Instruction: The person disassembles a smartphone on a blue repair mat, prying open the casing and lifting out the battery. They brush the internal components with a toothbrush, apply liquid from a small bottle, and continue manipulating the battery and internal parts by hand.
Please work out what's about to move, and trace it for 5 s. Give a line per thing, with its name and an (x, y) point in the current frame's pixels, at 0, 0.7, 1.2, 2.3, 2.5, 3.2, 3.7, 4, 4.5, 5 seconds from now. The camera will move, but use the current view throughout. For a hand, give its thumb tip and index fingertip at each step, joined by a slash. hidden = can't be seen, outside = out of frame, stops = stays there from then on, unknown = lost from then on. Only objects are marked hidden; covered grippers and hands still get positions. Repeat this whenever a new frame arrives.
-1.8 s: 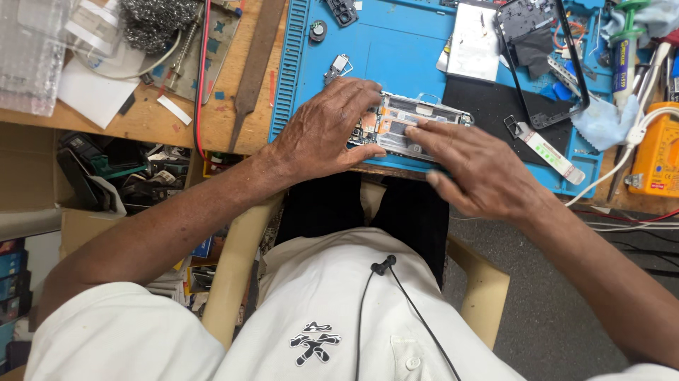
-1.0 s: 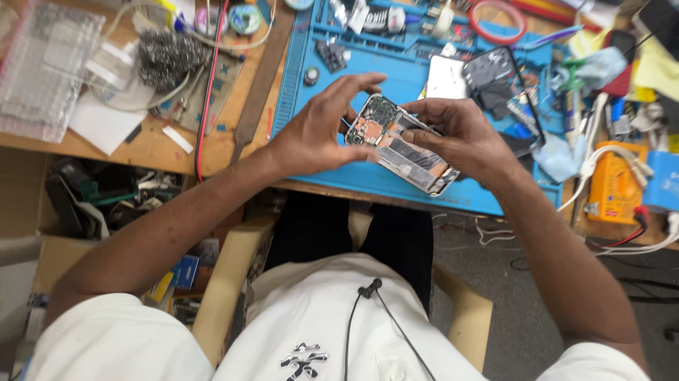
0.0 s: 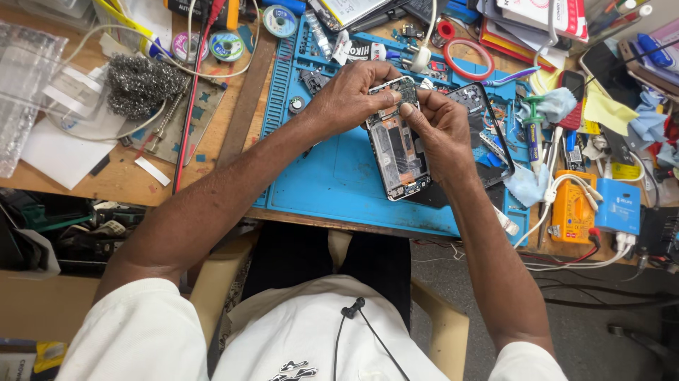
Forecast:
opened smartphone body: (398, 139) (393, 137) (395, 138) (394, 140) (394, 141) (395, 138) (389, 135) (358, 143) (372, 173) (383, 154)
left hand: (400, 97)/(399, 83) (389, 95)/(391, 80) (390, 93)/(393, 78) (389, 97)/(392, 86) (391, 96)/(393, 84) (395, 96)/(402, 86) (413, 98)/(409, 58) (403, 111)/(402, 93) (407, 146)/(414, 122) (437, 108)/(453, 79)
right hand: (402, 109)/(397, 97) (393, 105)/(388, 94) (390, 110)/(392, 89) (391, 105)/(409, 90) (391, 110)/(407, 87) (407, 120)/(407, 110) (503, 98)/(520, 81) (602, 157)/(608, 147) (574, 139)/(577, 128) (590, 109)/(584, 94)

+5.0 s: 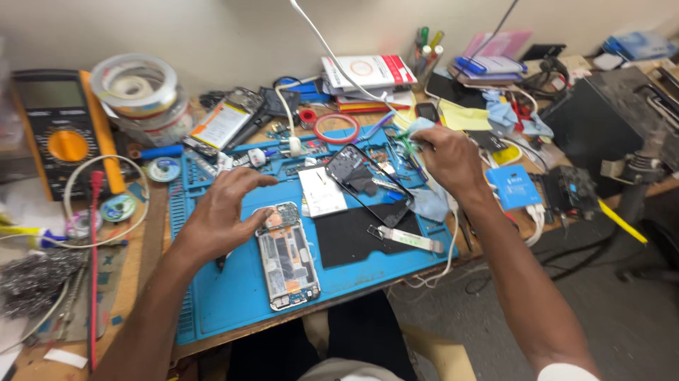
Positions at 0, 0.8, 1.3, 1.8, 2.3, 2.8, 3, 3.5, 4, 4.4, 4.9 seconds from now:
purple and blue toothbrush: (373, 129) (256, 173) (131, 220) outside outside outside outside (346, 192) (302, 208) (306, 206) (299, 199)
left hand: (273, 212)/(274, 181) (188, 322)/(179, 288) outside outside outside outside outside (275, 256)/(261, 214) (269, 265)/(256, 223) (265, 262)/(252, 219) (270, 254)/(257, 210)
right hand: (425, 144)/(412, 134) (427, 182)/(408, 166) (144, 280)/(141, 244) outside outside outside outside (332, 199)/(329, 188) (291, 213)/(281, 202) (293, 208)/(285, 202) (293, 196)/(280, 191)

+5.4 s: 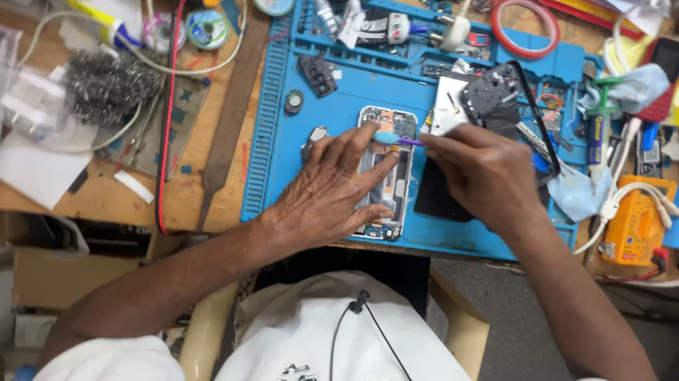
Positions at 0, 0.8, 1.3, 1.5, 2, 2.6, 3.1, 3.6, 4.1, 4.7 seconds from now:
opened smartphone body: (383, 174) (383, 174) (383, 174) (383, 174) (383, 174) (383, 174) (383, 174) (386, 185) (397, 195) (408, 202)
purple and blue toothbrush: (430, 145) (431, 148) (451, 151) (483, 136) (449, 153) (452, 154) (498, 122) (490, 161) stops
left hand: (386, 215)/(392, 155) (388, 218)/(395, 157) (390, 218)/(399, 159) (395, 226)/(400, 166) (396, 219)/(402, 159) (394, 223)/(403, 165) (399, 229)/(407, 174) (386, 155)/(412, 126) (436, 209)/(448, 181) (447, 233)/(456, 203)
right hand: (446, 156)/(432, 139) (450, 158)/(438, 146) (458, 157)/(447, 147) (478, 146)/(470, 134) (455, 159)/(446, 142) (458, 170)/(452, 153) (500, 139)/(504, 127) (413, 261)/(431, 216) (467, 271)/(513, 224) (449, 235)/(476, 192)

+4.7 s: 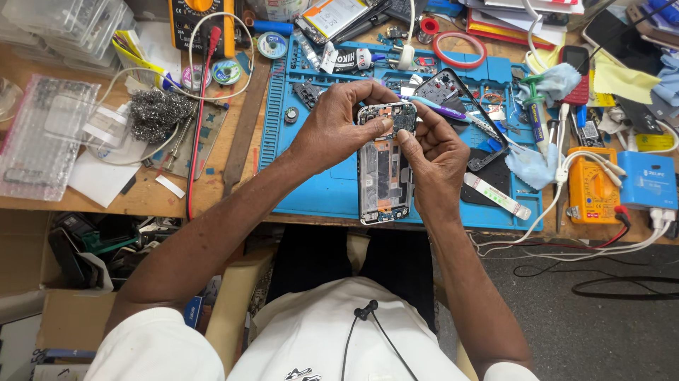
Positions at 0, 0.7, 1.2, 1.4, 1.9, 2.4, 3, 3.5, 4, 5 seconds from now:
opened smartphone body: (385, 163) (388, 169) (386, 173) (386, 177) (382, 177) (371, 173) (344, 169) (353, 183) (361, 189) (374, 189)
white phone battery: (419, 112) (419, 112) (419, 112) (419, 112) (419, 112) (419, 112) (419, 112) (419, 112) (414, 118) (427, 129)
small SIM card tray: (463, 177) (463, 177) (463, 177) (463, 177) (463, 177) (457, 180) (449, 184) (452, 165) hidden hidden
left hand: (391, 123)/(395, 104) (392, 132)/(394, 112) (391, 134)/(393, 115) (389, 139)/(392, 123) (376, 135)/(383, 119) (356, 131)/(367, 113) (311, 157)/(318, 120) (322, 171)/(328, 135) (329, 178)/(332, 143) (428, 151)/(434, 132)
right hand: (398, 134)/(412, 102) (397, 139)/(406, 110) (395, 146)/(404, 117) (392, 149)/(401, 122) (371, 157)/(393, 116) (388, 164)/(407, 121) (459, 196)/(467, 179) (466, 168)/(463, 157) (403, 143)/(435, 117) (439, 193)/(477, 142)

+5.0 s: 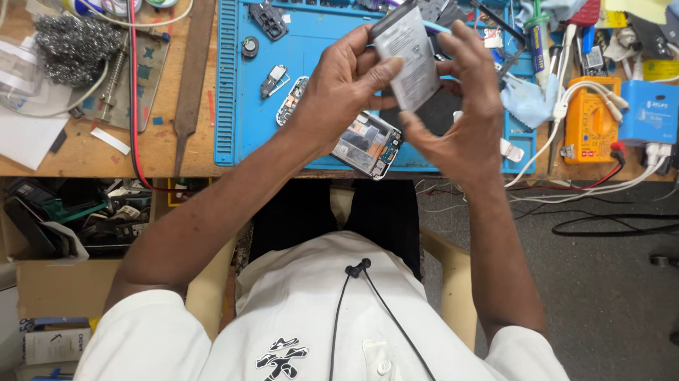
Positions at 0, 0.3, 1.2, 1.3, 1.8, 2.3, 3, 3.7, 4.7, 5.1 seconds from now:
opened smartphone body: (345, 129) (345, 129) (345, 129) (345, 129) (345, 129) (345, 129) (345, 129) (345, 124) (348, 68) (355, 61)
white phone battery: (406, 56) (403, 78) (445, 57) (444, 63) (349, 110) (344, 120) (338, 122) (342, 127) (354, 86) (360, 79)
left hand: (397, 61)/(405, 38) (387, 79)/(390, 61) (333, 87)/(339, 69) (315, 131)/(327, 104) (303, 170)/(321, 148) (294, 173)/(313, 150) (297, 173)/(312, 146) (309, 163)/(291, 106) (357, 82)/(347, 52) (358, 100)/(349, 58)
right hand: (412, 114)/(454, 43) (429, 74)/(434, 50) (456, 51)/(457, 36) (460, 49)/(454, 35) (362, 99)/(352, 84) (350, 106)/(342, 95) (357, 121)/(351, 102) (354, 168)/(368, 90) (403, 83)/(380, 80) (386, 102)/(386, 70)

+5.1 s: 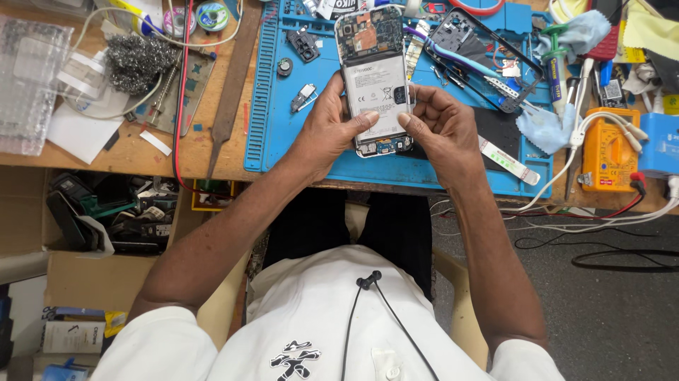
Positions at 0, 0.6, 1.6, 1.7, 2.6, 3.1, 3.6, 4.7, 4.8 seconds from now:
opened smartphone body: (375, 81) (379, 85) (378, 92) (375, 91) (371, 94) (372, 81) (368, 82) (385, 72) (383, 73)
white phone battery: (378, 96) (381, 96) (381, 105) (378, 104) (351, 140) (336, 159) (399, 151) (388, 92) (386, 94)
left hand: (375, 115)/(369, 77) (372, 103)/(374, 73) (326, 30)/(390, 9) (317, 29)/(385, 7) (312, 33)/(381, 12) (315, 40)/(367, 11) (310, 40)/(375, 29) (337, 25)/(405, 27) (336, 24)/(402, 24)
right hand: (401, 118)/(402, 89) (417, 90)/(429, 53) (418, 69)/(419, 60) (417, 94)/(419, 87) (422, 108)/(402, 87) (334, 167)/(357, 116) (397, 154)/(410, 145) (398, 95)/(407, 78) (396, 99)/(404, 81)

